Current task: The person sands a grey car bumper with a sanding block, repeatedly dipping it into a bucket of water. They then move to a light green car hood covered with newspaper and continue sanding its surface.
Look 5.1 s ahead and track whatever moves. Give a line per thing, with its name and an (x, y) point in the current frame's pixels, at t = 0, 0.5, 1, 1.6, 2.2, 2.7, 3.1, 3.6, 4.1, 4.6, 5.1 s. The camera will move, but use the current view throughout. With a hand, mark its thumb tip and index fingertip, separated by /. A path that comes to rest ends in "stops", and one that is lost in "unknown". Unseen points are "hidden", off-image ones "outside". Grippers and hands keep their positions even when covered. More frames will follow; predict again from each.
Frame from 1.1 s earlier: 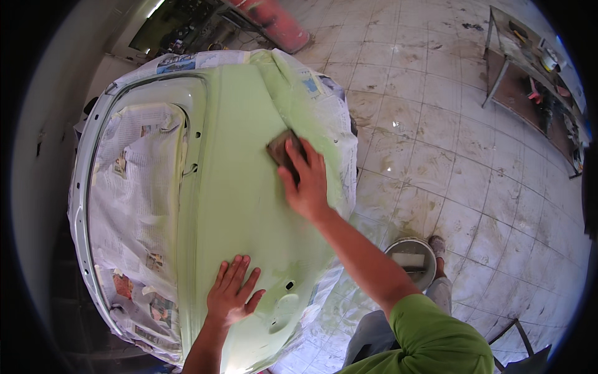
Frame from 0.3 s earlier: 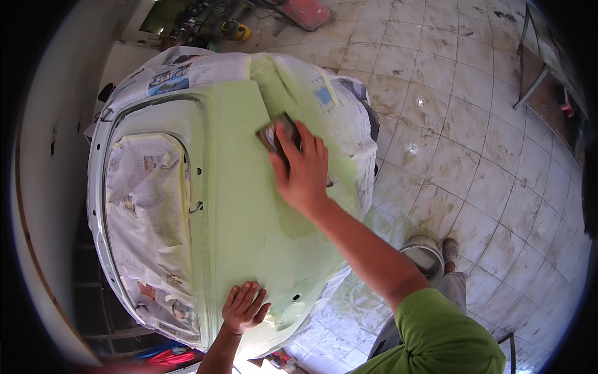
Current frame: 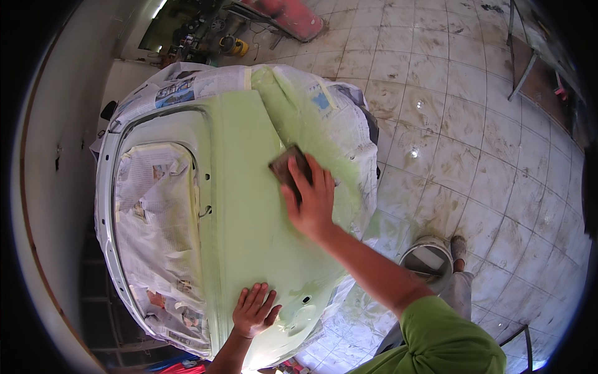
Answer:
dark brown sanding block: (292, 168) (290, 127) (298, 165) (337, 186) (340, 185) (347, 186) (334, 193) (332, 202) (325, 181) (303, 217) (342, 204)
right hand: (286, 183)/(293, 153) (276, 148)/(291, 124) (299, 181)/(318, 162) (327, 202)/(342, 183) (327, 208)/(341, 187) (335, 201)/(350, 185) (325, 203)/(340, 184) (323, 216)/(334, 194) (320, 201)/(330, 179) (296, 224)/(303, 201) (332, 218)/(346, 201)

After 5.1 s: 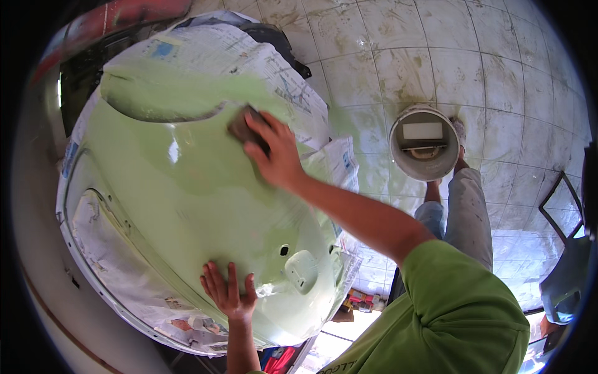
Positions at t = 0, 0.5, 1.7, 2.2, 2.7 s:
dark brown sanding block: (249, 127) (248, 96) hidden hidden hidden
left hand: (248, 273)/(229, 261) (246, 265)/(224, 252) (231, 277)/(211, 266) (223, 278)/(217, 268) (237, 287)/(234, 283)
right hand: (249, 149)/(250, 120) (249, 125)/(245, 96) unknown

